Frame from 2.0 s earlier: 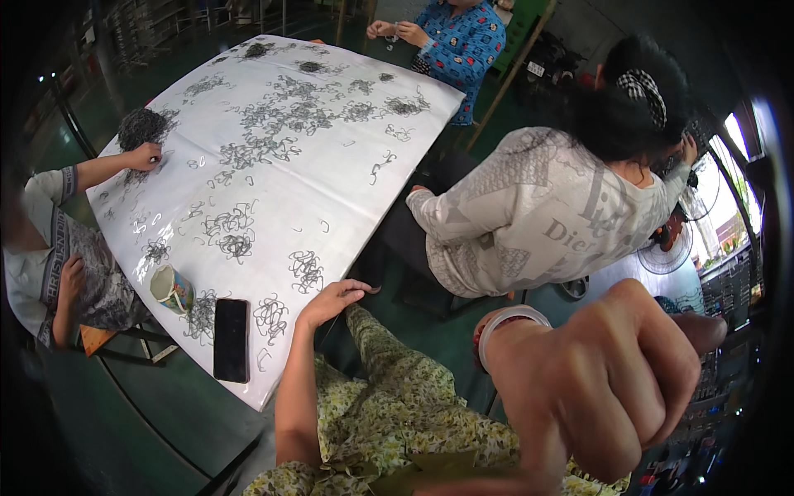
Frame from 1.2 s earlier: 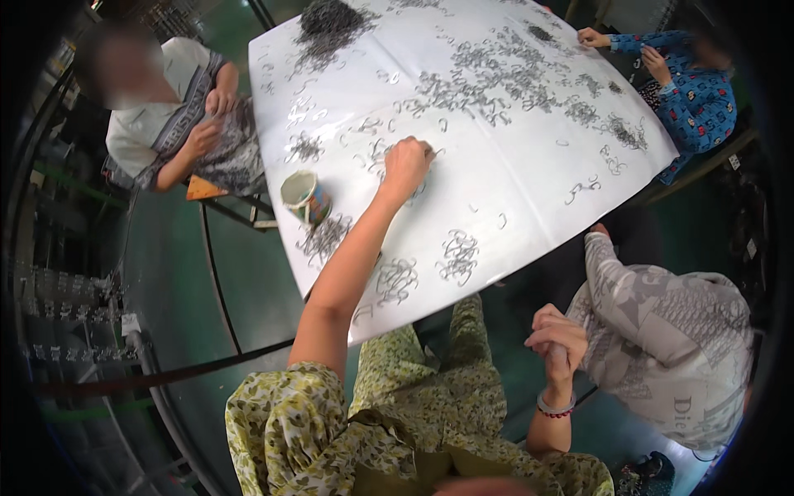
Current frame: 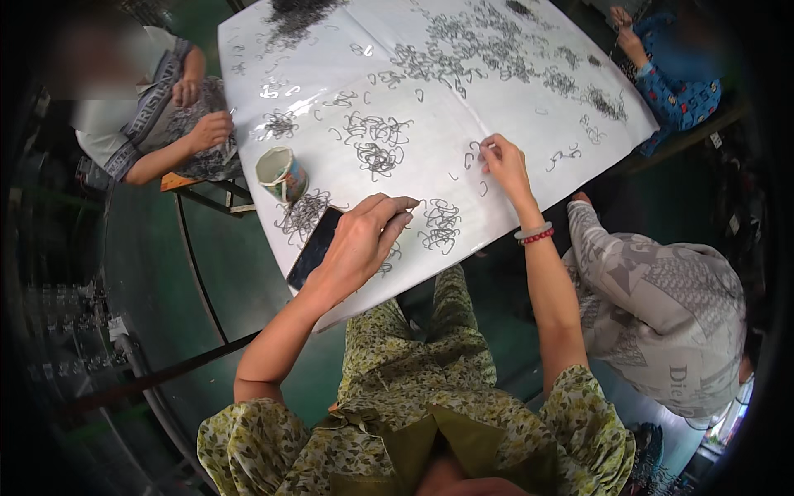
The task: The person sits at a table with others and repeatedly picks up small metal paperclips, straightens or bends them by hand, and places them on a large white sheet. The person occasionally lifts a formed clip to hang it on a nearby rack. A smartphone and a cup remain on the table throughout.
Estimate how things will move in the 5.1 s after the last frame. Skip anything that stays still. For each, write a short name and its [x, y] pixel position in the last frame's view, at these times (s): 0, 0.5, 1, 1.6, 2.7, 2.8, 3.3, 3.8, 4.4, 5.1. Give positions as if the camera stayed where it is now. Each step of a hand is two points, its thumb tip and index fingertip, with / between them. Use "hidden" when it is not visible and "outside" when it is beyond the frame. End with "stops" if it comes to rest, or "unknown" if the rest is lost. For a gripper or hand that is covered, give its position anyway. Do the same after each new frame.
chain of linked metal hooks: [419, 205] [466, 245] [455, 248] [439, 248] [490, 240] [494, 243] [505, 252] [501, 262] [476, 279] [478, 299]
left hand: [406, 217]/[409, 204] [460, 247]/[454, 237] [445, 252]/[446, 248] [430, 250]/[429, 246] [438, 206]/[432, 189] [411, 169]/[403, 163] [454, 195]/[451, 193] [492, 261]/[489, 256] [462, 285]/[460, 279] [464, 305]/[464, 301]
right hand: [482, 147]/[480, 148] [473, 248]/[477, 205] [467, 257]/[463, 214] [474, 159]/[471, 157] [498, 240]/[501, 238] [502, 240]/[505, 240] [510, 253]/[514, 249] [497, 274]/[502, 268] [432, 104]/[416, 93] [457, 132]/[461, 131]

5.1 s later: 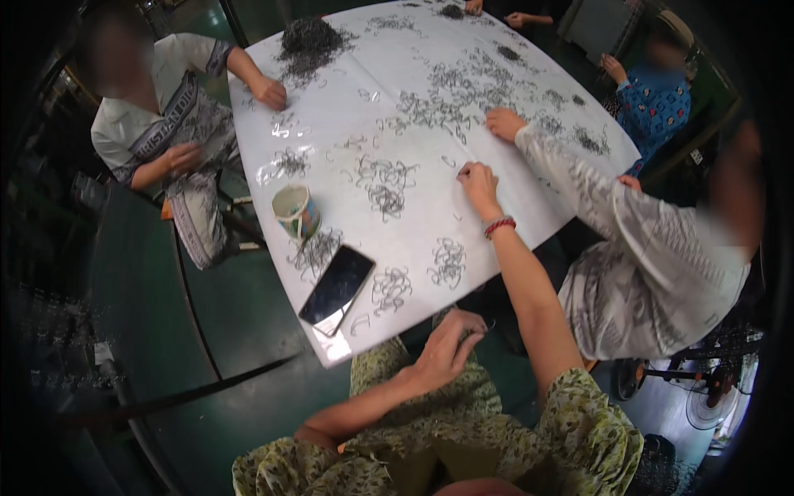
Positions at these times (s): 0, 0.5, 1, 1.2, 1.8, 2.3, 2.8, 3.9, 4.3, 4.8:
chain of linked metal hooks: [489, 327] [492, 337] [497, 320] [513, 301] [517, 307] [524, 312] [515, 329] hidden hidden hidden
small cluster of metal hooks: hidden hidden hidden hidden hidden hidden hidden [415, 113] [415, 114] [459, 180]
single metal hook: hidden [445, 160] [480, 237] [516, 287] hidden hidden hidden hidden hidden hidden
left hand: [476, 334]/[476, 330] [483, 343]/[482, 337] [486, 326]/[485, 320] [500, 313]/[499, 307] [434, 214]/[423, 210] [392, 185]/[390, 179] [418, 209]/[416, 207] [493, 347]/[492, 338] [481, 350]/[481, 339] [489, 357]/[488, 348]
right hand: [457, 176]/[461, 175] [452, 161]/[454, 160] [481, 248]/[483, 245] [516, 297]/[520, 294] [527, 310]/[533, 311] [530, 314]/[536, 314] [521, 333]/[527, 334] [472, 189]/[477, 163] [408, 126]/[409, 112] [469, 190]/[458, 176]

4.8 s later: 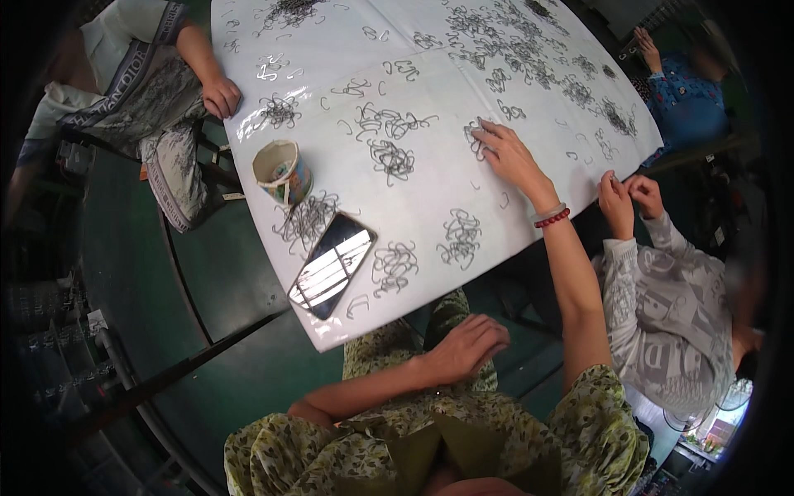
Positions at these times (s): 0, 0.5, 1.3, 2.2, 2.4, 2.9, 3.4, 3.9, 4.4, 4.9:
chain of linked metal hooks: hidden [511, 353] [518, 343] [508, 346] [508, 348] [508, 354] [504, 351] [503, 346] [500, 305] [499, 311]
small cluster of metal hooks: [479, 140] [481, 156] stops
single metal hook: hidden hidden hidden hidden hidden hidden hidden [499, 161] [511, 282] [513, 311]
left hand: [501, 349]/[502, 341] [497, 356]/[502, 352] [503, 349]/[505, 344] [494, 350]/[495, 345] [494, 352]/[495, 348] [495, 359]/[495, 354] [492, 356]/[492, 351] [491, 352]/[491, 348] [488, 319]/[490, 312] [490, 312]/[491, 297]
right hand: [486, 150]/[475, 133] [516, 164]/[515, 157] [520, 147]/[519, 144] [493, 151]/[492, 152] [496, 157]/[496, 158] [505, 164]/[503, 153] [498, 161]/[495, 158] [499, 164]/[498, 161] [518, 286]/[520, 273] [524, 313]/[526, 303]

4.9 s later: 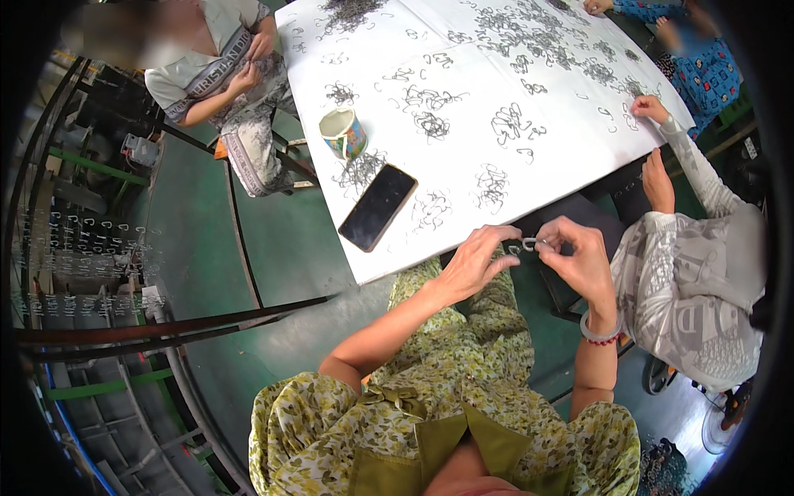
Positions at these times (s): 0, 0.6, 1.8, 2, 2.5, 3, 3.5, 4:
chain of linked metal hooks: [519, 247] [532, 236] [531, 235] [537, 225] [536, 232] [551, 238] [541, 257] [551, 256]
single metal hook: hidden hidden hidden hidden [536, 138] [558, 230] hidden hidden
left hand: [512, 252]/[512, 235] [427, 130]/[427, 128] [524, 232]/[522, 228] [521, 231]/[519, 227] [519, 239]/[517, 234] [535, 249]/[535, 238] [494, 154]/[497, 149] [481, 133]/[480, 138]
right hand: [541, 246]/[542, 235] [543, 236]/[545, 223] [542, 237]/[544, 231] [552, 181]/[552, 168] [541, 153]/[539, 141] [557, 244]/[570, 228] [545, 267]/[555, 259] [556, 266]/[567, 259]

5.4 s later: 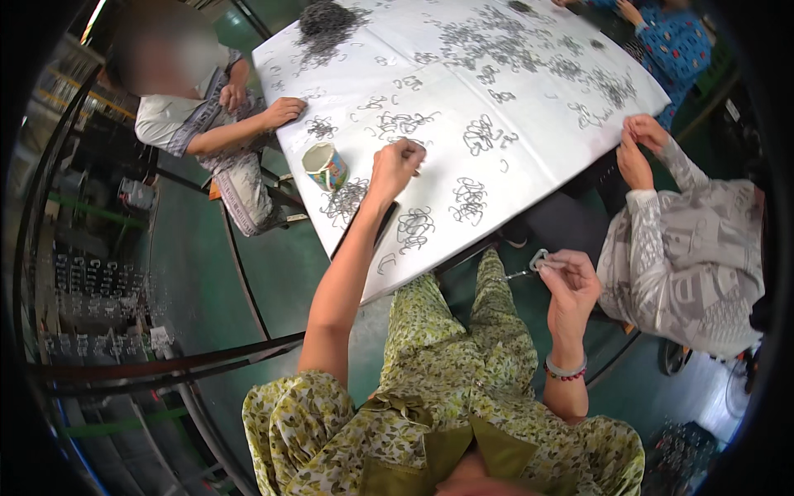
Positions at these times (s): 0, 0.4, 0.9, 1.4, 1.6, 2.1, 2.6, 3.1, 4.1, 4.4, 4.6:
chain of linked metal hooks: [531, 265] [527, 253] [518, 253] [501, 270] [505, 260] [515, 249] [514, 243] [514, 240] [512, 231] [512, 231] [509, 238]
single metal hook: hidden hidden hidden hidden [482, 163] [519, 239] hidden hidden hidden hidden hidden
left hand: [423, 154]/[420, 153] [518, 263]/[516, 252] [511, 261]/[508, 253] [496, 270]/[492, 265] [497, 267]/[494, 259] [506, 262]/[502, 251] [412, 162]/[409, 161] [499, 227]/[498, 222] [502, 239]/[499, 233] [499, 239]/[497, 233] [494, 239]/[493, 234]
right hand: [541, 270]/[552, 257] [522, 268]/[533, 254] [527, 228]/[533, 212] [473, 150]/[481, 138] [489, 170]/[490, 161] [524, 252]/[530, 245] [520, 254]/[531, 248] [522, 245]/[530, 240] [514, 140]/[514, 130] [505, 147]/[506, 140] [501, 137]/[505, 134]

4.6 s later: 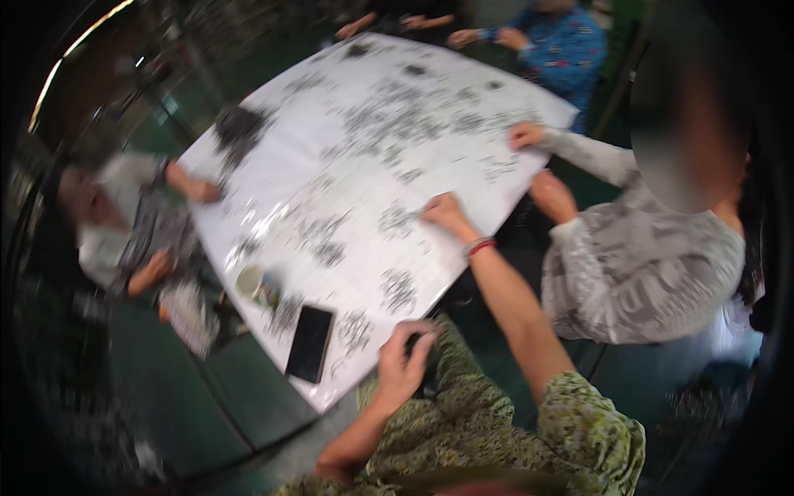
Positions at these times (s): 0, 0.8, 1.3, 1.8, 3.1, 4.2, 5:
chain of linked metal hooks: [442, 328] [441, 352] [447, 342] [453, 332] [446, 327] [451, 320] [453, 318]
single metal hook: hidden hidden hidden hidden hidden [406, 224] [449, 297]
left hand: [428, 334]/[426, 329] [416, 339]/[414, 337] [440, 346]/[437, 339] [428, 333]/[416, 316] [441, 322]/[435, 318] [447, 332]/[442, 327] [447, 329]/[443, 322]
right hand: [418, 218]/[422, 213] [430, 217]/[431, 218] [454, 310]/[453, 305] [462, 332]/[463, 331] [453, 328]/[453, 325] [407, 235]/[410, 228] [451, 290]/[447, 270]

